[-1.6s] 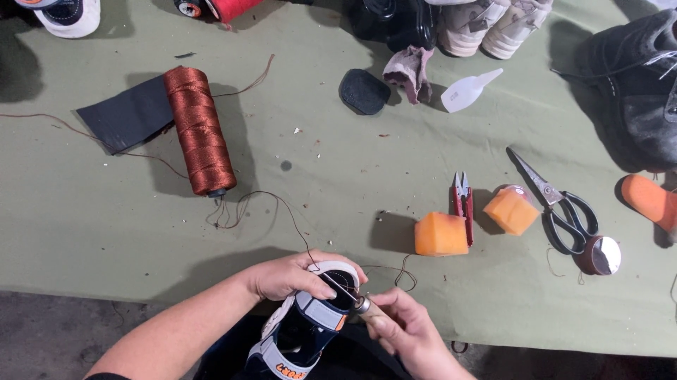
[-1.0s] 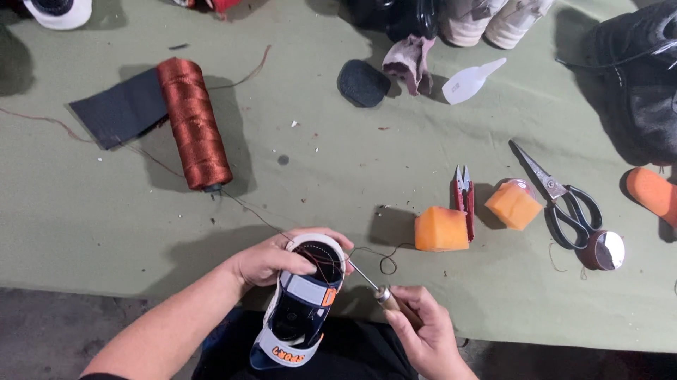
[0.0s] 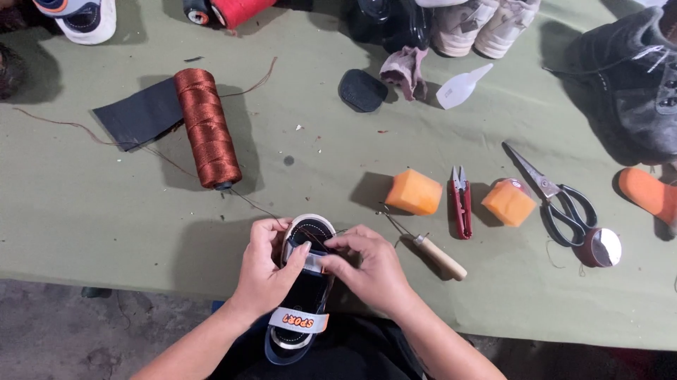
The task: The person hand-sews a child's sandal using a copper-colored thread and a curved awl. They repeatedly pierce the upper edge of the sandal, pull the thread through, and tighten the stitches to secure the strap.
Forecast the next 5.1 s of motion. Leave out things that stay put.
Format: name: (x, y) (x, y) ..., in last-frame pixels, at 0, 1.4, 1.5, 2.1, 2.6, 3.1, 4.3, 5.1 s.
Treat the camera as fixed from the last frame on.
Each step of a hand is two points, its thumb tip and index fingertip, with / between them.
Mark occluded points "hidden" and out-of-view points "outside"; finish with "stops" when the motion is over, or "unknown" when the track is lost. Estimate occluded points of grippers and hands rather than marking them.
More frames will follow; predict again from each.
strand of copper thread: (264, 211) (277, 206) (278, 206) (277, 208) (277, 207) (271, 201) (285, 192) (253, 194)
left hand: (304, 249)/(287, 230) (328, 238)/(321, 247) (331, 240)/(322, 248) (338, 250)/(338, 237) (333, 243)/(327, 247) (329, 240)/(324, 246) (371, 259)/(387, 262) (304, 222)/(306, 229)
right hand: (321, 261)/(326, 249) (349, 238)/(350, 248) (346, 239)/(346, 248) (358, 236)/(353, 235) (364, 234)/(355, 226) (365, 243)/(357, 233) (355, 259)/(348, 239) (362, 261)/(373, 253)

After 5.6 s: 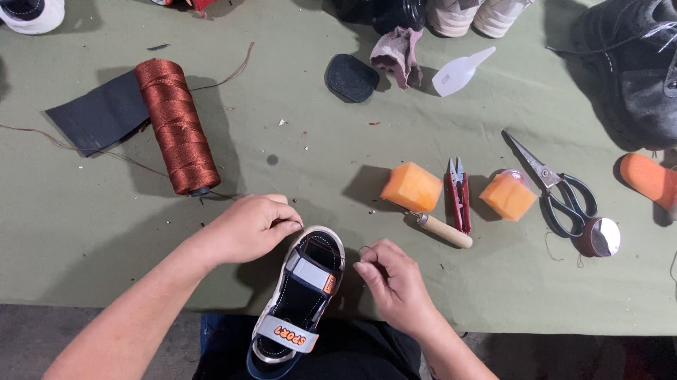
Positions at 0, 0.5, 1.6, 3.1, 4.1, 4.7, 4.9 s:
child's navy sandal with grey straps: (298, 302) (317, 304) (306, 303) (304, 307) (302, 305) (311, 306) (311, 305)
strand of copper thread: (233, 197) (250, 229) (226, 221) (196, 219) (199, 214) (217, 214) (222, 216)
left hand: (298, 224)/(299, 232) (288, 240)/(302, 236) (257, 245)/(271, 253) (277, 240)/(294, 233) (274, 208)/(266, 217) (291, 236)/(290, 209) (302, 259)/(306, 215)
right hand: (360, 263)/(364, 272) (361, 258)/(353, 274) (328, 295)/(328, 302) (317, 308)/(321, 311) (311, 313)/(317, 316) (341, 293)/(345, 295) (348, 286)/(347, 289)

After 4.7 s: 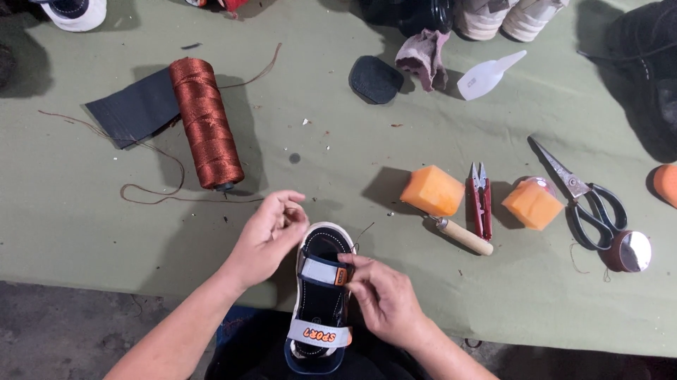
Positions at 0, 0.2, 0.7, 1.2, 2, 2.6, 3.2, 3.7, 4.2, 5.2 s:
large copper thread spool: (206, 123) (206, 123) (206, 123) (206, 123) (206, 123) (191, 130) (131, 154) stops
strand of copper thread: (235, 201) (239, 202) (248, 207) (256, 205) (245, 202) (273, 213) (224, 219) (228, 231) (222, 234) (214, 238)
left hand: (304, 227)/(305, 201) (314, 250)/(320, 207) (319, 250)/(330, 214) (306, 240)/(319, 207) (298, 219)/(300, 230) (249, 206)/(251, 206) (298, 236)/(296, 231) (312, 232)/(311, 231) (311, 235)/(309, 235) (314, 228)/(311, 231)
right hand: (351, 285)/(355, 288) (358, 278)/(358, 281) (378, 215)/(374, 227) (363, 224)/(358, 240) (355, 230)/(349, 247) (410, 241)/(407, 247) (472, 236)/(488, 226) (476, 223)/(494, 210) (440, 242)/(460, 230) (455, 242)/(464, 238)

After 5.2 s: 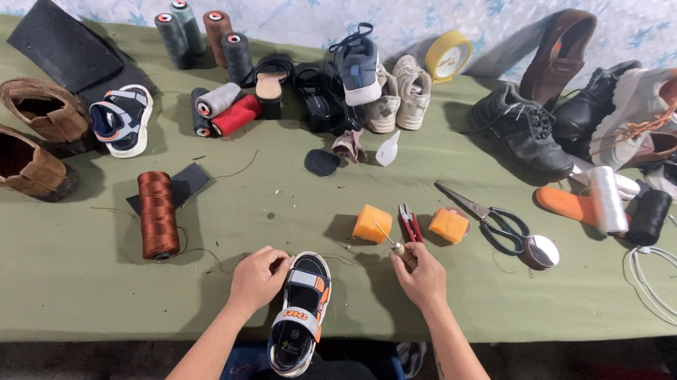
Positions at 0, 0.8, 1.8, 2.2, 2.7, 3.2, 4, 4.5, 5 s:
child's navy sandal with grey straps: (300, 312) (300, 312) (307, 318) (306, 317) (286, 320) (290, 321) (292, 315) (293, 317) (298, 323)
wooden-handled awl: (403, 254) (429, 250) (341, 283) (346, 285) (325, 294) (320, 292) (320, 289) (321, 290) (322, 295)
strand of copper thread: (217, 260) (222, 262) (240, 235) stops
left hand: (289, 260)/(288, 267) (284, 266)/(284, 269) (308, 270)/(298, 286) (309, 278)/(290, 286) (278, 284)/(289, 284) (281, 283)/(290, 279) (274, 275)/(293, 283) (277, 278)/(296, 283) (285, 288)/(300, 296)
right hand: (395, 256)/(402, 254) (425, 256)/(429, 238) (341, 298)/(337, 279) (350, 298)/(344, 278) (325, 309)/(322, 294) (323, 310)/(320, 287) (327, 308)/(321, 285) (328, 308)/(322, 288) (330, 312)/(322, 291)

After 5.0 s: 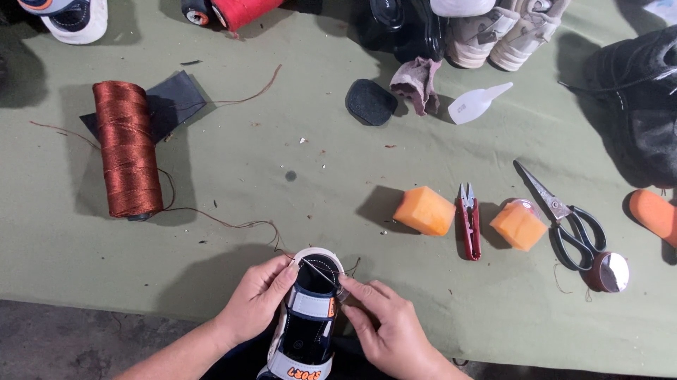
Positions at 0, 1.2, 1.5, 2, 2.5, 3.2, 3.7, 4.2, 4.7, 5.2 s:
child's navy sandal with grey straps: (308, 318) (309, 319) (308, 319) (311, 321) (299, 310) (329, 293) (334, 291) (329, 286) (331, 281) (337, 275)
wooden-handled awl: (345, 296) (347, 302) (341, 297) (345, 298) (345, 283) (367, 262) (367, 265) (360, 265) (361, 263) (366, 261)
strand of copper thread: (243, 225) (243, 225) (243, 225) (243, 225) (212, 243) (212, 241) (214, 251) (223, 248) (219, 251) (212, 257)
left hand: (295, 269)/(313, 276) (297, 276)/(292, 291) (297, 276)/(293, 290) (297, 276)/(305, 280) (275, 237)/(300, 240) (299, 245)/(314, 239) (304, 225)/(313, 225) (305, 231)/(310, 226) stops
right hand: (349, 309)/(343, 279) (352, 297)/(334, 282) (340, 303)/(335, 278) (347, 291)/(331, 280) (339, 295)/(340, 264) (363, 277)/(362, 249) (364, 279)/(360, 254) (359, 277)/(355, 253) (359, 273)/(357, 251) (364, 270)/(360, 249)

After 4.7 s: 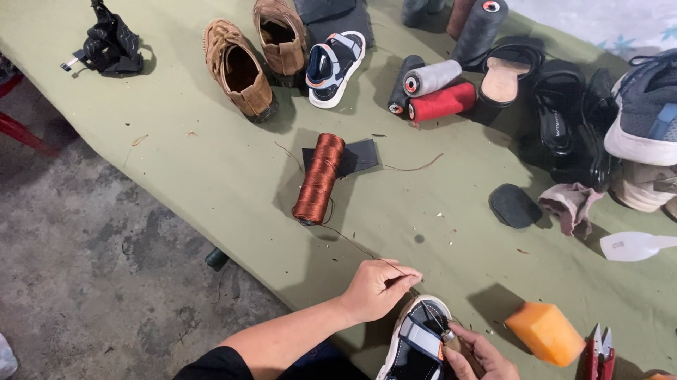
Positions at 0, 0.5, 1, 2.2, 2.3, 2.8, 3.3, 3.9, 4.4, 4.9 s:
child's navy sandal with grey straps: (416, 342) (422, 341) (419, 341) (428, 332) (424, 328) (415, 327) (408, 330) (409, 336) stops
wooden-handled awl: (452, 341) (457, 342) (452, 345) (457, 345) (454, 340) (442, 342) stops
strand of copper thread: (372, 254) (370, 256) (370, 257) (375, 237) (374, 233) (371, 233) (361, 231) stops
left hand: (416, 277)/(422, 277) (418, 279)/(424, 278) (416, 280)/(421, 280) (435, 260)/(438, 265) (433, 258)/(436, 262) (428, 260)/(432, 264) (420, 255)/(422, 261) (416, 256)/(421, 262) (417, 252)/(421, 258) (418, 248)/(423, 256)
right hand: (447, 349)/(451, 327) (452, 350)/(454, 328) (446, 352)/(449, 331) (454, 330)/(436, 328) (449, 345)/(449, 326) (441, 327)/(427, 330) (428, 352)/(433, 329) (429, 350)/(432, 328) stops

